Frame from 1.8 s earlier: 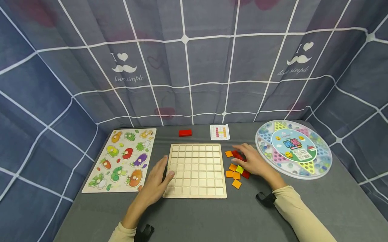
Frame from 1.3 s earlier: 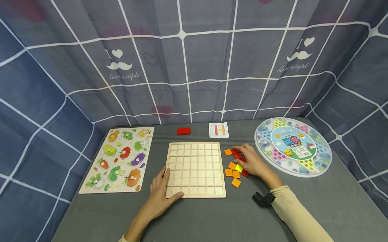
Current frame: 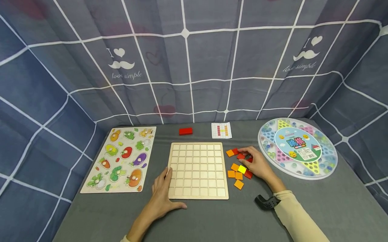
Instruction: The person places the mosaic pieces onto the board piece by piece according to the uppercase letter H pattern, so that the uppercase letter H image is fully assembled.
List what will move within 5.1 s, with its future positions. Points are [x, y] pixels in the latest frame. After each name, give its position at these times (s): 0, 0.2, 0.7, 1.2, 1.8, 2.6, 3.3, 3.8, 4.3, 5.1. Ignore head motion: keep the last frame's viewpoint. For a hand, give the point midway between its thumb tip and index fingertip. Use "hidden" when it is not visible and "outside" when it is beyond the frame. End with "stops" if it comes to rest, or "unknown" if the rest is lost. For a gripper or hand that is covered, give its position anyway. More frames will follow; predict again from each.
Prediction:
red square mosaic tile: [240, 157] [240, 156] [240, 156] [240, 156] [219, 150] [188, 152] stops
right hand: [238, 157] [238, 156] [238, 157] [238, 157] [215, 151] [186, 154] [186, 154] [186, 154] [207, 150] [234, 150]

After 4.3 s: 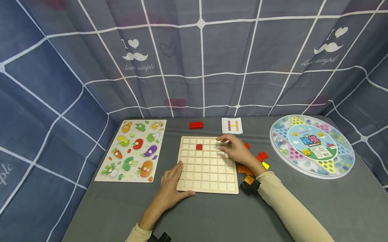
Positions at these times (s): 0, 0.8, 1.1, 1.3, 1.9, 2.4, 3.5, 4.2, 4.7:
red square mosaic tile: [247, 146] [247, 146] [247, 146] [247, 146] [247, 146] [246, 146] [240, 144] [202, 148] [199, 153]
right hand: [217, 145] [245, 146] [246, 145] [245, 145] [246, 145] [245, 146] [240, 144] [199, 148] [197, 153]

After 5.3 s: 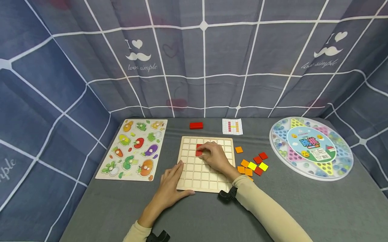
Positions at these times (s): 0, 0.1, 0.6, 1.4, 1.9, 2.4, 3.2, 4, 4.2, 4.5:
right hand: [196, 155] [196, 155] [199, 154] [207, 154] [244, 154] [252, 157] [254, 160] stops

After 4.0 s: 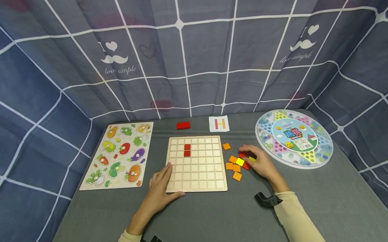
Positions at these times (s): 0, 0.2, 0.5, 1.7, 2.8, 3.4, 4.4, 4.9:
red square mosaic tile: [243, 155] [243, 155] [242, 155] [241, 153] [187, 159] stops
right hand: [241, 156] [241, 155] [241, 155] [240, 153] [184, 161] [184, 162] [185, 165] [206, 160]

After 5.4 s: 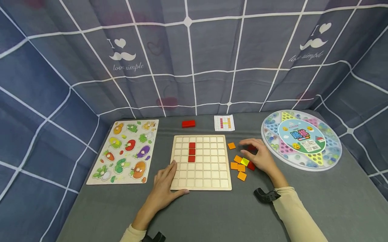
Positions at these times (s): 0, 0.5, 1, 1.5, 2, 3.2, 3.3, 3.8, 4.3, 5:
red square mosaic tile: [252, 148] [252, 148] [247, 152] [246, 152] [245, 151] [245, 151] [245, 151] [241, 151] [207, 158] [191, 165]
right hand: [240, 149] [240, 152] [240, 153] [242, 152] [241, 152] [242, 152] [242, 152] [238, 150] [203, 160] [186, 168]

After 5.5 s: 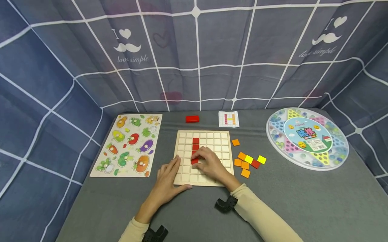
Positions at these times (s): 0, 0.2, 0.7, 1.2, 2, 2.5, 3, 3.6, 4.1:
right hand: [190, 164] [190, 164] [190, 165] [191, 164] [191, 164] [221, 162] [253, 165] stops

